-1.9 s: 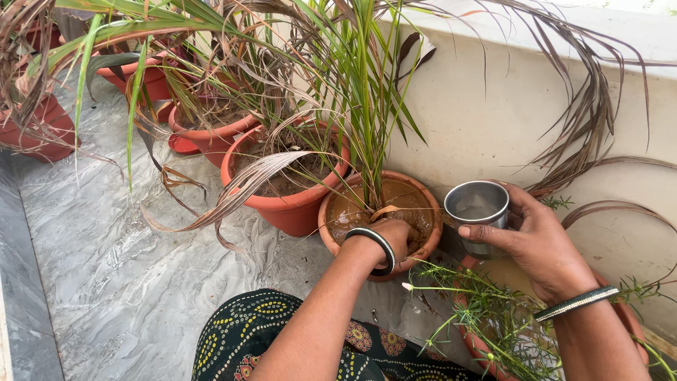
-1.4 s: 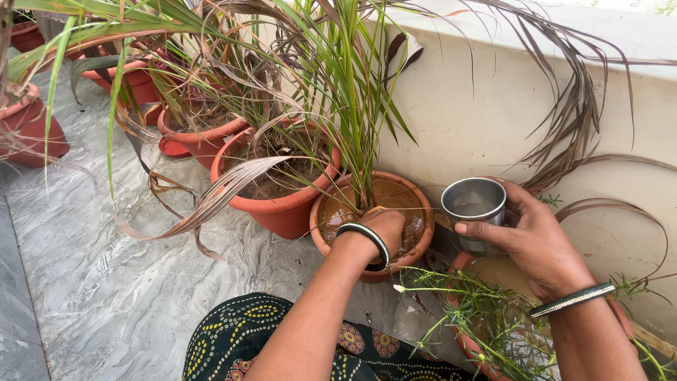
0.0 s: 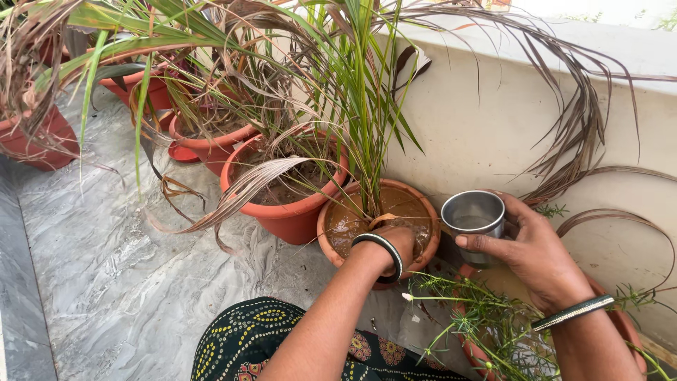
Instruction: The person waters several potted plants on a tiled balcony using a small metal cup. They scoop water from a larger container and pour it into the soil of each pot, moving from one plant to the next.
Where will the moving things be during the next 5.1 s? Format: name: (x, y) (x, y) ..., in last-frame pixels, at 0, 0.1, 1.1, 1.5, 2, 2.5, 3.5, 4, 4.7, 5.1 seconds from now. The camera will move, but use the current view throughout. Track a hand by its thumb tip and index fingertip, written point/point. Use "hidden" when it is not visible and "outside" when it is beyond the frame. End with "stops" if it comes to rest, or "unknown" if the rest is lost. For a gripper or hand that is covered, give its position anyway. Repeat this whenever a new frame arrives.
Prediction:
small steel cup: (474, 223) (474, 220) (474, 219) (474, 219) (477, 219) (482, 219) (556, 220) outside (673, 314) (670, 313)
left hand: (400, 261)/(402, 256) (401, 263)/(401, 258) (393, 254)/(406, 246) (415, 247)/(406, 248) (423, 249)/(420, 246) (424, 247)/(409, 247) (438, 220)/(448, 213) (530, 288)/(533, 286) (528, 291)/(521, 289) (511, 280)/(514, 278)
right hand: (460, 243)/(469, 204) (462, 242)/(470, 204) (462, 239)/(470, 199) (461, 240)/(469, 201) (464, 238)/(472, 199) (469, 239)/(478, 200) (537, 235)/(557, 195) outside (648, 335)/outside (647, 334)/(676, 287)

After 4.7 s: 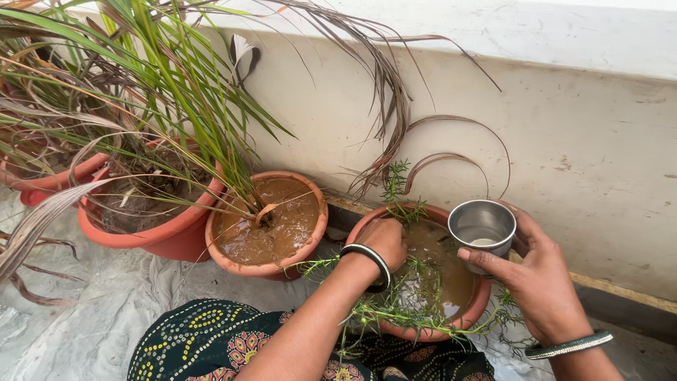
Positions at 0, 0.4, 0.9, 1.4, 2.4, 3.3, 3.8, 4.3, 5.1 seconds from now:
small steel cup: (482, 233) (481, 232) (485, 232) (491, 232) (499, 232) (496, 233) (498, 235) stops
left hand: (398, 245)/(396, 244) (387, 239)/(393, 236) (418, 243)/(428, 232) (418, 254)/(425, 248) (428, 289)/(438, 282) (434, 303)/(458, 304) (443, 294)/(449, 288) (449, 281)/(464, 276) (456, 314)/(466, 302)
right hand: (466, 257)/(485, 209) (465, 256)/(484, 209) (469, 255)/(487, 208) (475, 255)/(491, 208) (480, 255)/(502, 207) (478, 256)/(497, 209) (480, 257)/(498, 209) (480, 257)/(498, 209) (486, 256)/(503, 212)

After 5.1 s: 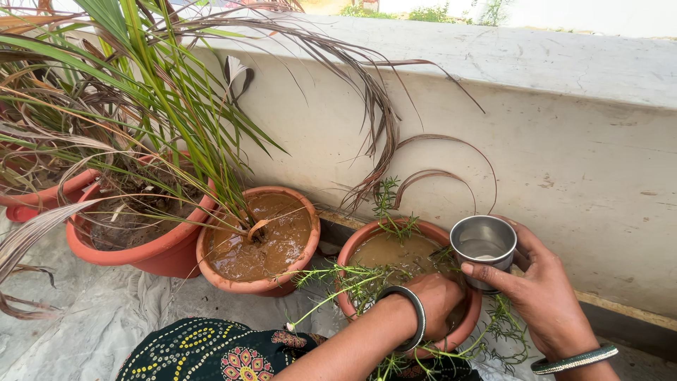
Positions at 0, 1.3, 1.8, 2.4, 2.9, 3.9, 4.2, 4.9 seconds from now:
small steel cup: (483, 248) (475, 252) (467, 255) stops
left hand: (443, 328)/(453, 316) (374, 268)/(377, 260) (374, 262)/(372, 254) (372, 263)/(378, 256) (413, 280)/(404, 274) (401, 288)/(405, 277) (399, 289)/(402, 281) (401, 271)/(409, 261)
right hand: (469, 270)/(483, 227) (462, 273)/(476, 229) (454, 276)/(469, 232) (455, 277)/(471, 233) (456, 276)/(470, 231) stops

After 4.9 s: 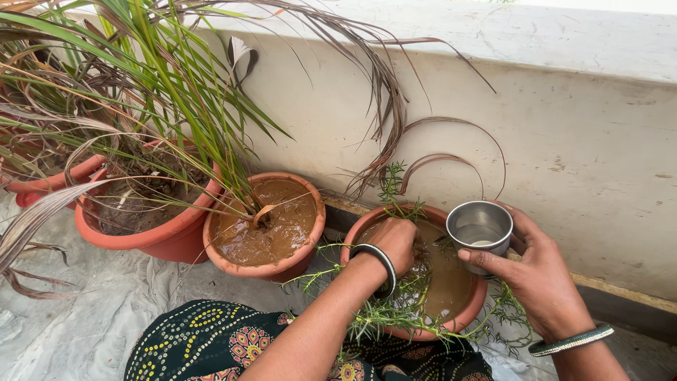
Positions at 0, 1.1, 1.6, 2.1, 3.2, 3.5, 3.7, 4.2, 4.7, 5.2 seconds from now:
left hand: (411, 255)/(419, 246) (417, 259)/(424, 248) (412, 254)/(413, 255) (397, 250)/(398, 250) (418, 256)/(418, 251) (421, 268)/(421, 260) (420, 267)/(417, 258) (431, 276)/(430, 277) (419, 303)/(427, 291) (395, 251)/(402, 244)

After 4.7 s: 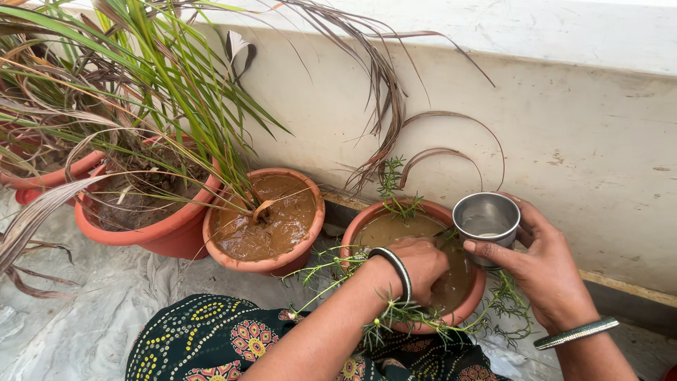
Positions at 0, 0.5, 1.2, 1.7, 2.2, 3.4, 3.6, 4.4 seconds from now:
left hand: (422, 299)/(431, 287) (399, 247)/(406, 240) (410, 271)/(416, 267) (415, 287)/(423, 288) (396, 276)/(399, 265) (410, 312)/(437, 309) (417, 308)/(435, 297) (417, 275)/(428, 263)

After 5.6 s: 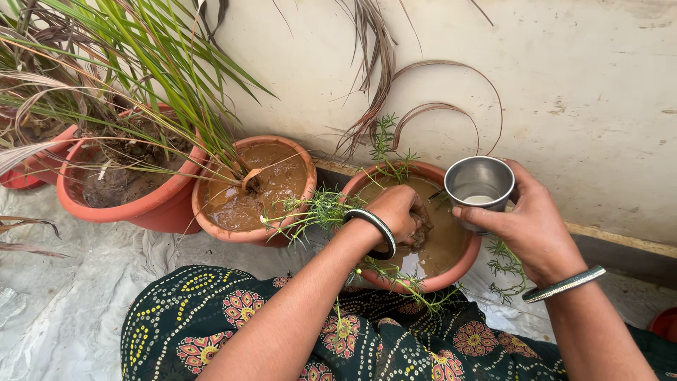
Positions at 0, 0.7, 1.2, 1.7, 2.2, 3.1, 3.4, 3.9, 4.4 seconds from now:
left hand: (418, 227)/(422, 220) (417, 221)/(432, 211) (407, 256)/(442, 246) (425, 259)/(440, 257) (421, 236)/(434, 234) (409, 268)/(432, 259) (419, 270)/(438, 262) (418, 241)/(431, 228) (418, 230)/(442, 226)

